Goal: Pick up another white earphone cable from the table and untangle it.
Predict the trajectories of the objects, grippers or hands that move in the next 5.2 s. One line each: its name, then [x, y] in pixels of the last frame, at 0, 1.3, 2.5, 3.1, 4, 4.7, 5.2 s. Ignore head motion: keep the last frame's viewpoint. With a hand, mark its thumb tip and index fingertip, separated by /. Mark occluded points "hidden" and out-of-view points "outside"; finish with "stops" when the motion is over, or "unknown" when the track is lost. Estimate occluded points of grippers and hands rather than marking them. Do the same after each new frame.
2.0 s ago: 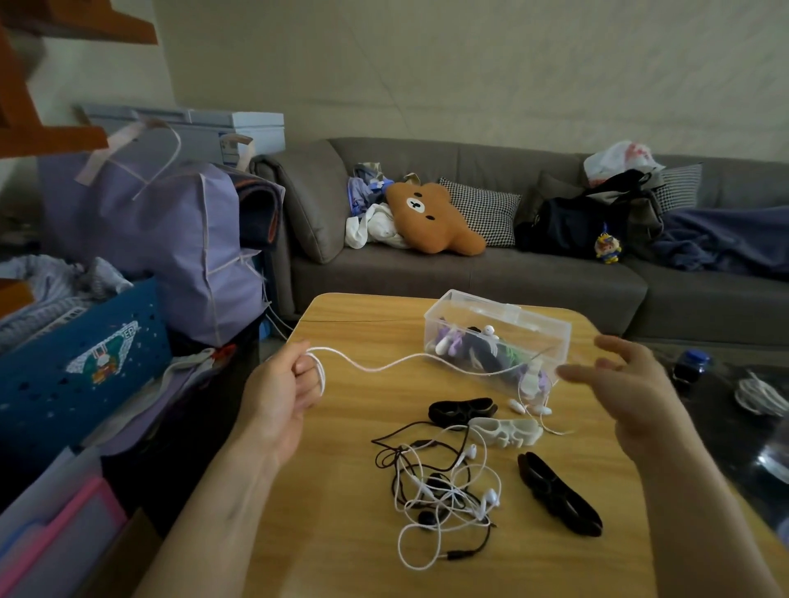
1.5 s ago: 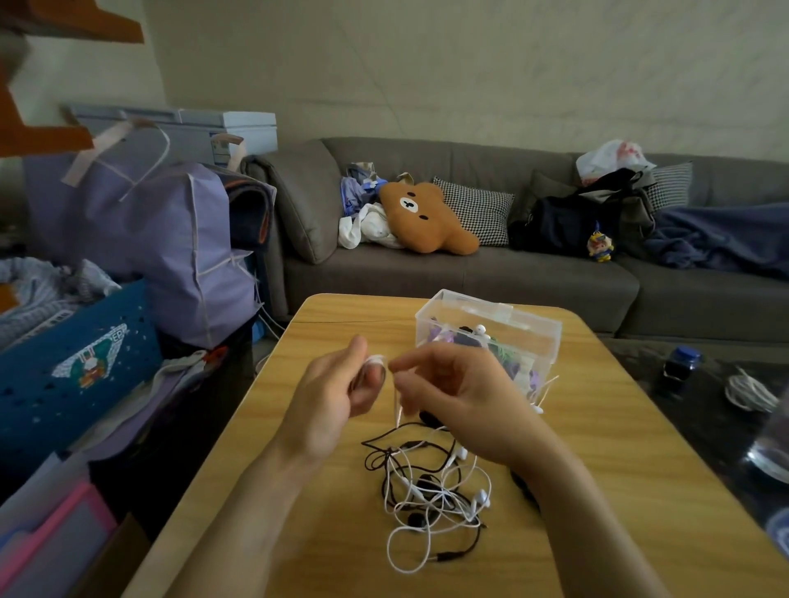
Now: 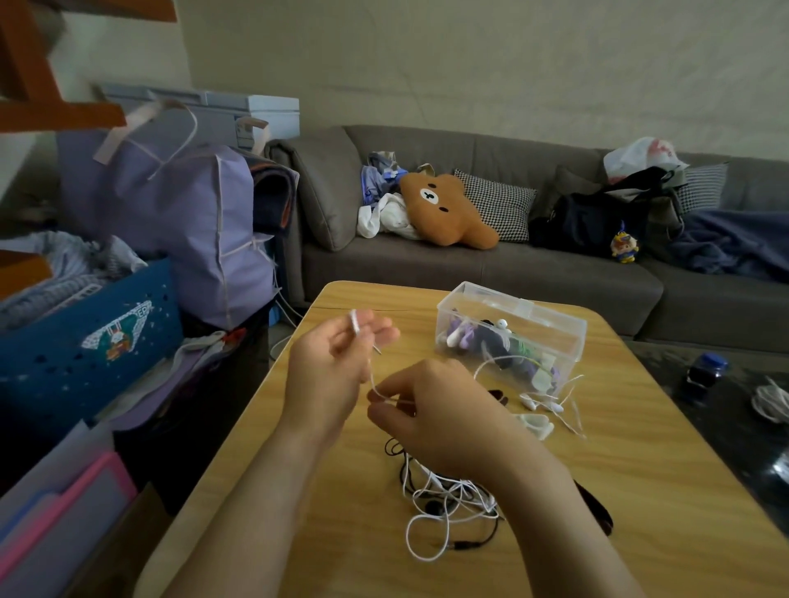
white earphones: [372, 370] [393, 341] [368, 326] [407, 362] [426, 393] [411, 332] [462, 382]
left hand: [369, 334]/[377, 312] [352, 314]/[353, 343] [329, 307]/[350, 308] [388, 345]/[369, 385] [409, 350]/[377, 394] [392, 320]/[424, 303] [459, 372]/[452, 425]
right hand: [371, 395]/[369, 407] [429, 347]/[432, 374] [443, 358]/[444, 382] [462, 347]/[469, 348] [558, 386]/[580, 345] [456, 365]/[448, 366] [471, 339]/[467, 345]

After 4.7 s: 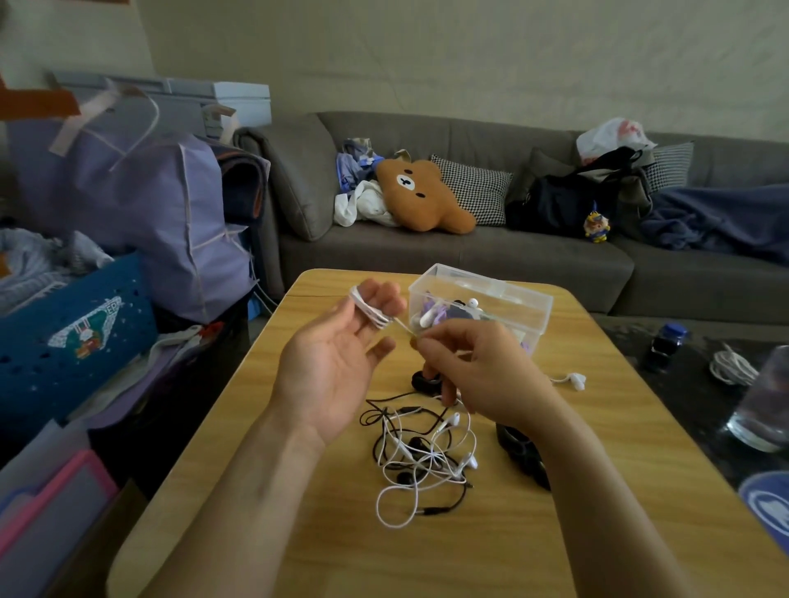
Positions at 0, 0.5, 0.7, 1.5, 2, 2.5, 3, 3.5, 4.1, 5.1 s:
white earphones: [376, 311] [423, 355] [390, 337] [410, 375] [370, 323] [384, 329] [397, 362] [355, 361] [397, 367] [497, 344]
left hand: [356, 300]/[387, 282] [420, 345]/[416, 397] [370, 299]/[371, 343] [421, 348]/[390, 390] [333, 282]/[340, 325] [393, 330]/[404, 352] [393, 317]/[380, 367] [363, 350]/[355, 366] [385, 324]/[395, 366] [446, 360]/[463, 334]
right hand: [422, 341]/[414, 343] [430, 313]/[427, 320] [422, 329]/[423, 342] [434, 330]/[440, 334] [444, 332]/[443, 351] [404, 349]/[383, 352] [395, 326]/[384, 329] [360, 363]/[367, 362] [392, 368]/[389, 333] [511, 348]/[506, 372]

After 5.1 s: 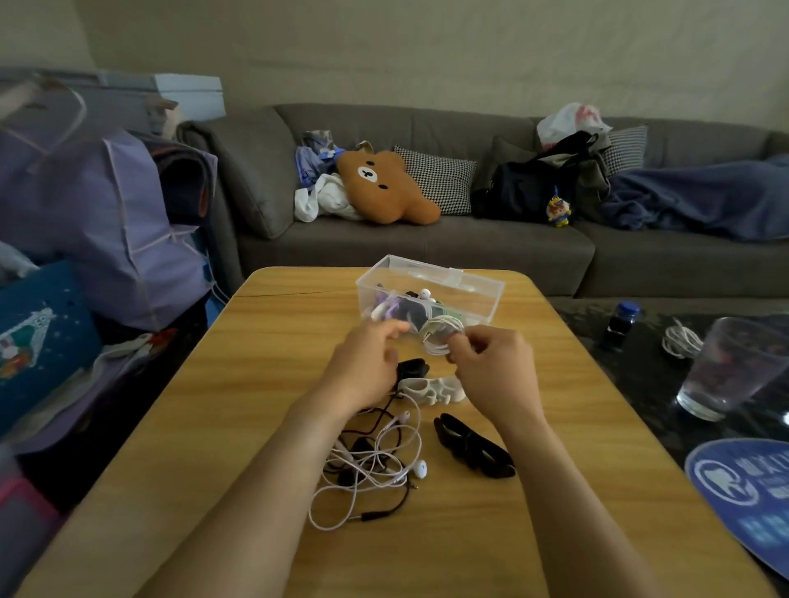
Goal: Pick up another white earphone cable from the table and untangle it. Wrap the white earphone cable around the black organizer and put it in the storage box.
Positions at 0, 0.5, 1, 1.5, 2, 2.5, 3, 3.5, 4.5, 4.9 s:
white earphones: [441, 334] [440, 333] [419, 318] [385, 330] [364, 343] [365, 352] [357, 369] [361, 383] [364, 386] [366, 367]
black cable organizer: [412, 369] [395, 367] [350, 316] [336, 357] [326, 371] [330, 363] [332, 384] [330, 379] [327, 395] [346, 365]
left hand: [394, 354]/[411, 326] [402, 371]/[398, 362] [374, 320]/[368, 311] [354, 351]/[355, 337] [335, 351]/[342, 346] [352, 365]/[345, 331] [352, 366]/[359, 354] [352, 375]/[354, 357] [350, 370]/[370, 352] [372, 371]/[372, 350]
right hand: [455, 337]/[452, 362] [453, 332]/[443, 354] [427, 332]/[409, 331] [391, 342]/[391, 359] [372, 354]/[370, 366] [371, 364]/[372, 377] [361, 382]/[354, 394] [365, 396]/[358, 407] [369, 359]/[358, 393] [368, 353]/[338, 373]

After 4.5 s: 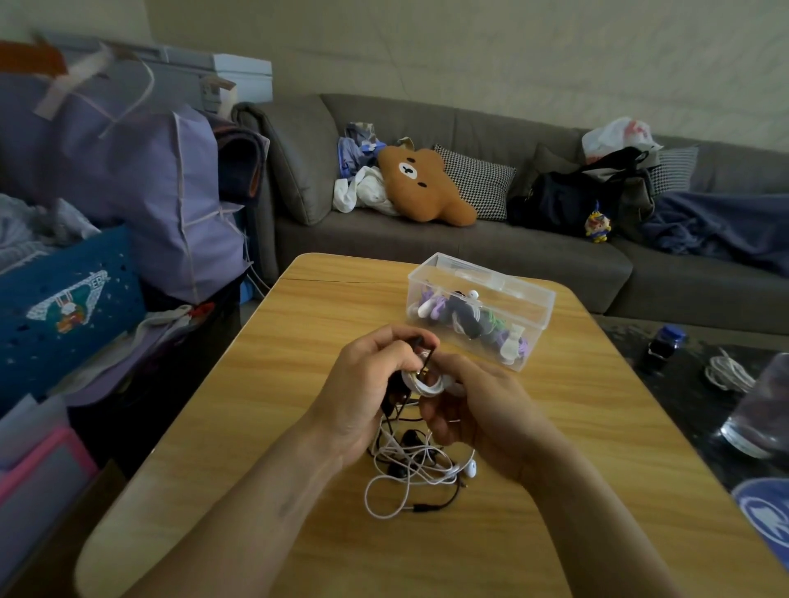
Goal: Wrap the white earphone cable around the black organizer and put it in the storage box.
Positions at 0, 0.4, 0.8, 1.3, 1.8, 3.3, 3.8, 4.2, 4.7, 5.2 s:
white earphones: [424, 380] [428, 361] [432, 343] [433, 352] [433, 349] [423, 358] [419, 361] [405, 356] [407, 337] [403, 366]
black cable organizer: [399, 383] [416, 357] [411, 353] [421, 336] [411, 321] [381, 366] [414, 357] [404, 348] stops
left hand: [420, 362]/[442, 346] [446, 366]/[443, 345] [431, 348]/[435, 330] [413, 354]/[406, 314] [420, 342]/[426, 295] [418, 342]/[418, 365] [410, 326]/[432, 350] [396, 318]/[423, 342] [407, 326]/[411, 364] [403, 327]/[415, 349]
right hand: [432, 353]/[418, 385] [432, 347]/[398, 364] [439, 335]/[428, 349] [423, 356]/[425, 349] [424, 356]/[429, 331] [409, 359]/[410, 346] [431, 336]/[417, 325] [418, 342]/[414, 320] [416, 345]/[415, 346] [423, 336]/[415, 349]

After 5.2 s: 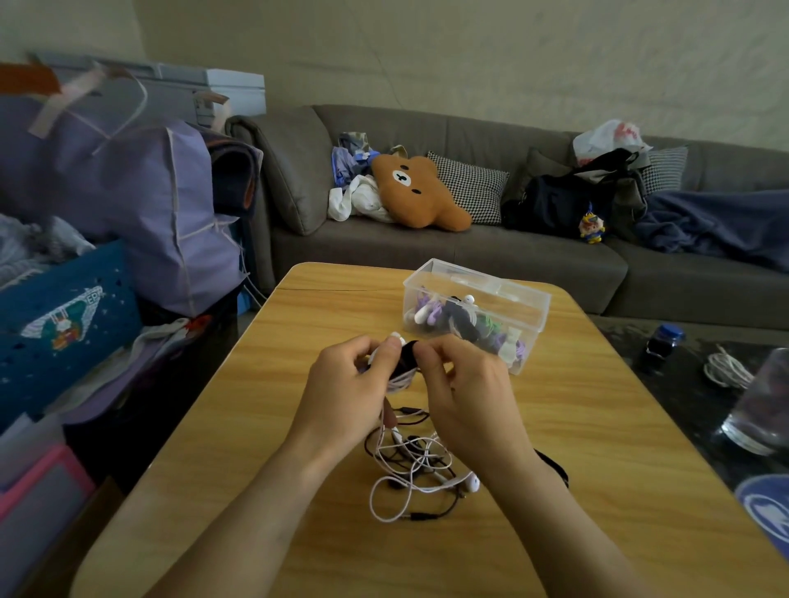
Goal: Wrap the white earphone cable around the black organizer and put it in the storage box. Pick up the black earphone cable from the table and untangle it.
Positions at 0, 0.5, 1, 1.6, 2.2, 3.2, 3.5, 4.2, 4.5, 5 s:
white earphones: [399, 374] [390, 383] [385, 348] [425, 330] hidden [513, 314] stops
black cable organizer: [402, 359] [400, 366] [402, 355] [425, 319] [500, 304] [512, 320] stops
white earphones: [415, 464] [415, 464] [415, 464] [415, 464] [415, 464] [389, 389] [390, 398] [386, 442] [386, 439] [360, 427]
black earphones: [411, 459] [411, 459] [411, 459] [411, 459] [411, 459] [404, 390] [395, 394] [399, 398] [405, 340] [396, 349]
left hand: [398, 334]/[411, 356] [395, 335]/[403, 361] [403, 325]/[407, 332] [432, 324]/[438, 309] [415, 388]/[408, 365] [337, 332]/[341, 338] [320, 339]/[320, 328] [410, 383]/[404, 367] [378, 327]/[383, 329] [330, 297]/[350, 345]
right hand: [419, 343]/[412, 356] [414, 365]/[407, 345] [418, 352]/[411, 336] [447, 308]/[415, 314] [502, 290]/[516, 291] [457, 368]/[454, 383] [483, 353]/[455, 386] [409, 340]/[405, 355] [494, 287]/[473, 309] [510, 303]/[496, 313]

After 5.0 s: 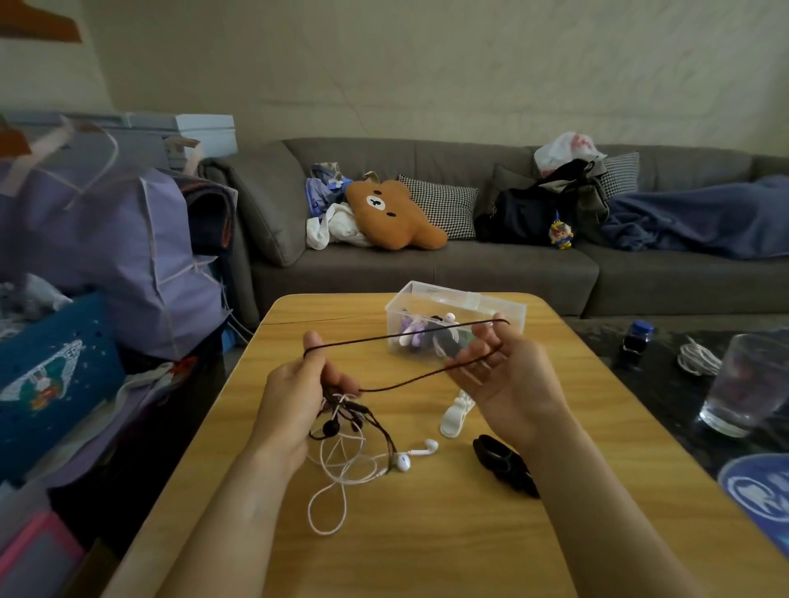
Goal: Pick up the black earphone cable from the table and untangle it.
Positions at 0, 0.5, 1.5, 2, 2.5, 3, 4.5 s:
white earphones: [351, 459] [366, 458] [439, 491] [408, 466] [374, 456] [349, 456] [361, 491]
black earphones: [382, 376] [391, 396] [457, 437] [426, 407] [480, 378] [449, 423] [418, 385]
left hand: [315, 331]/[338, 376] [305, 340]/[322, 382] [456, 444]/[456, 422] [407, 424]/[410, 432] [353, 421]/[352, 443] [312, 399]/[332, 405] [364, 406]/[376, 414]
right hand: [486, 319]/[473, 331] [526, 302]/[521, 330] [480, 328]/[452, 410] [434, 398]/[435, 408] [530, 327]/[557, 306] [495, 372]/[472, 359] [419, 362]/[415, 381]

